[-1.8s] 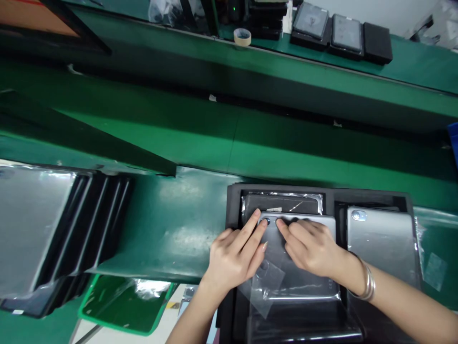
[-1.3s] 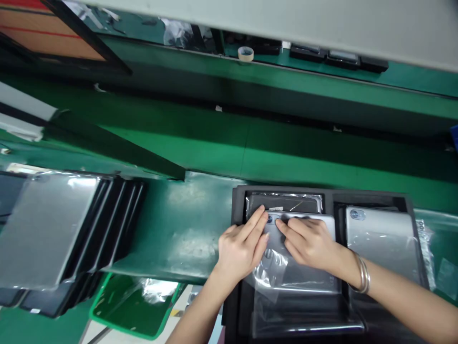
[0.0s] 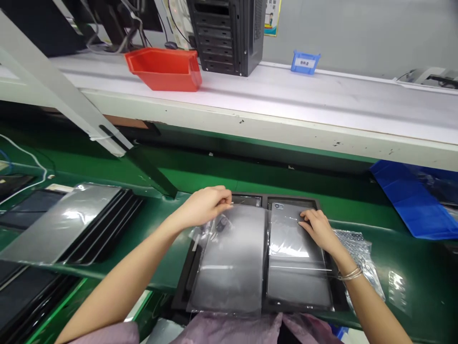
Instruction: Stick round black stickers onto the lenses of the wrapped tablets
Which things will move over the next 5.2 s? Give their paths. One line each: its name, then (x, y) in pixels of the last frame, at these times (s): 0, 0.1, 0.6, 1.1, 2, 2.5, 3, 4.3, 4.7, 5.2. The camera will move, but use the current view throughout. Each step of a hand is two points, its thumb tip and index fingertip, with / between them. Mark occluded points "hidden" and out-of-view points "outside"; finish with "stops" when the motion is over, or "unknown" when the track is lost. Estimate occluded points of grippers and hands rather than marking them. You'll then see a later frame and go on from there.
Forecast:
gray tablet in plastic wrap: (230, 258) (230, 258) (230, 258) (234, 256) (220, 254) (190, 266) hidden hidden hidden hidden
gray tablet in plastic wrap: (297, 253) (297, 253) (297, 253) (297, 253) (301, 250) (231, 254) (226, 255) (131, 271) (11, 236) (46, 219)
small clear backing sheet with lens covers: (209, 230) (226, 218) (252, 264) (217, 281) (196, 278) hidden hidden hidden hidden outside
left hand: (230, 206)/(226, 210) (230, 200)/(229, 202) (258, 237)/(259, 233) (216, 261)/(203, 259) (206, 253)/(203, 257) (195, 246)/(194, 253) (211, 260)/(208, 253) (46, 307)/(92, 268) outside (0, 217)/outside
right hand: (301, 222)/(301, 219) (301, 222)/(302, 222) (312, 222)/(312, 229) (321, 228)/(324, 230) (324, 244)/(324, 231) (257, 249)/(263, 229) (247, 259)/(259, 231) (155, 259)/(183, 231) (38, 235)/(88, 213) (47, 240)/(73, 216)

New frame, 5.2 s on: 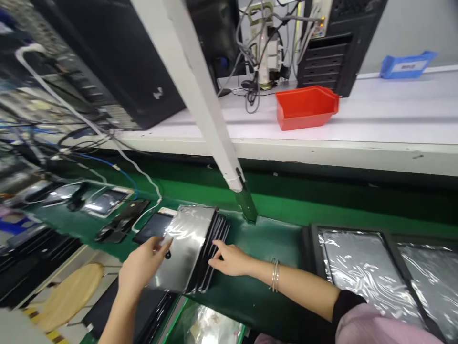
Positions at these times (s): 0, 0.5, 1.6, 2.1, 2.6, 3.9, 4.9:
small clear backing sheet with lens covers: (168, 255) (374, 307) hidden hidden hidden hidden hidden
clear protective tablet film: (433, 282) (433, 282) outside outside outside outside outside
clear protective tablet film: (365, 275) (365, 275) (374, 286) outside outside (369, 287) (369, 287)
left hand: (178, 242)/(171, 246) (365, 288)/(360, 301) (358, 239)/(353, 237) outside (383, 316)/(341, 269) (456, 320)/(425, 277) outside
right hand: (208, 266)/(212, 240) (380, 287)/(372, 286) outside outside (439, 303)/(428, 316) outside outside/(455, 298)

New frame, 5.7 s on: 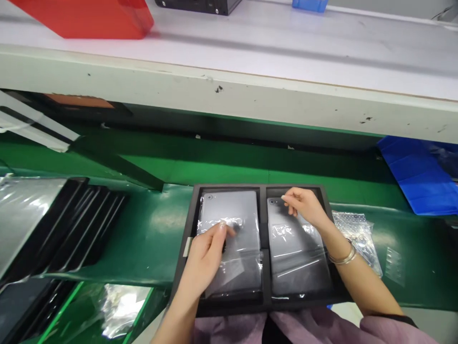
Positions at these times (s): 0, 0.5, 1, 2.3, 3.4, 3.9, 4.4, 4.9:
small clear backing sheet with lens covers: (230, 256) (233, 257) (234, 256) (233, 251) hidden hidden (218, 255) (218, 248)
left hand: (226, 225)/(233, 239) (236, 233)/(235, 236) (237, 231)/(235, 233) (233, 238)/(231, 240) unknown
right hand: (282, 199)/(285, 203) (278, 197)/(282, 198) (273, 198)/(273, 201) (266, 194)/(267, 200) unknown

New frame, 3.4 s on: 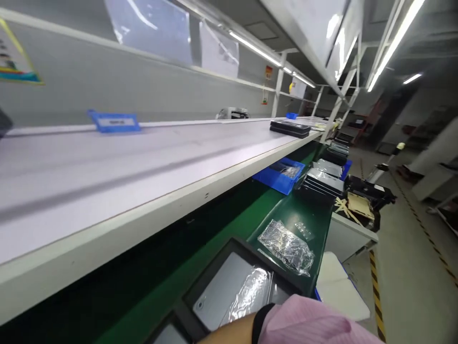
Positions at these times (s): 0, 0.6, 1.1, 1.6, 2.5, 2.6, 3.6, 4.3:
clear sheet of round black stickers: hidden hidden hidden hidden (275, 259) (280, 260) outside outside

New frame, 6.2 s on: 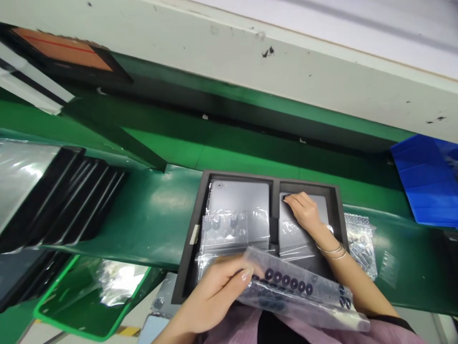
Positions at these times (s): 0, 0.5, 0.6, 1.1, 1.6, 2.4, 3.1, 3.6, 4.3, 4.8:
small clear backing sheet with lens covers: (225, 229) (225, 229) (225, 229) (225, 229) (225, 229) (225, 229) (225, 229) (225, 229) (228, 226) (254, 281)
clear sheet of round black stickers: (301, 291) (299, 289) (299, 286) (283, 271) (258, 271) (232, 257) (172, 225) (173, 220) (169, 220) (169, 220)
round black sticker: hidden hidden hidden hidden (237, 266) (216, 203) (216, 189) (218, 189) (219, 185) (219, 185)
left hand: (251, 271)/(266, 282) (256, 259)/(270, 273) (255, 256)/(268, 267) (240, 249)/(253, 252) (231, 269)/(236, 272) (171, 257)/(178, 257) (144, 243)/(141, 244) (140, 239)/(138, 236) (215, 229)/(213, 220) (256, 276)/(265, 272)
right hand: (289, 202)/(282, 201) (287, 201)/(281, 199) (287, 202)/(281, 199) (295, 204)/(282, 201) (243, 272)/(235, 267) (216, 206)/(211, 209) (220, 191)/(217, 195) (221, 193)/(217, 193) (238, 198)/(228, 195) (268, 270)/(261, 270)

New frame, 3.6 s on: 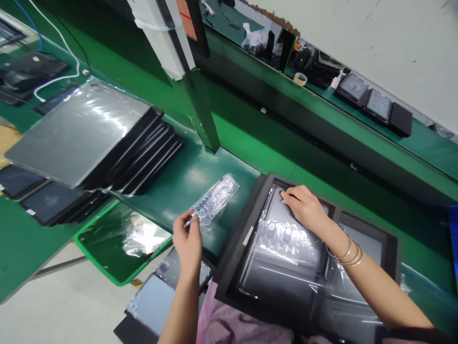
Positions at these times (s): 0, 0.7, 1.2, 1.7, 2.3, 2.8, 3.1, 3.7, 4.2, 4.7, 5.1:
small clear backing sheet with lens covers: (281, 236) (284, 239) (348, 338) (361, 329) (359, 339) (364, 328) (365, 327) (368, 326) (368, 321) (372, 328) outside
small oval lens cover: hidden hidden (355, 275) (351, 293) (349, 228) (341, 224) stops
left hand: (196, 215)/(193, 211) (273, 236)/(272, 226) (356, 327)/(362, 325) (359, 316)/(367, 318) (349, 314)/(357, 324) (349, 308)/(360, 316) (349, 306)/(360, 316) (350, 306)/(363, 315) (346, 300)/(365, 307) (350, 305)/(368, 314) (354, 324)/(372, 335)
right hand: (286, 201)/(279, 198) (316, 217)/(305, 210) (366, 325)/(370, 327) (376, 320)/(372, 321) (371, 242)/(360, 237) (355, 236)/(347, 232) (354, 235)/(346, 232) (354, 233)/(343, 231) (369, 241)/(356, 232) (356, 237)/(343, 230) (357, 241)/(343, 224)

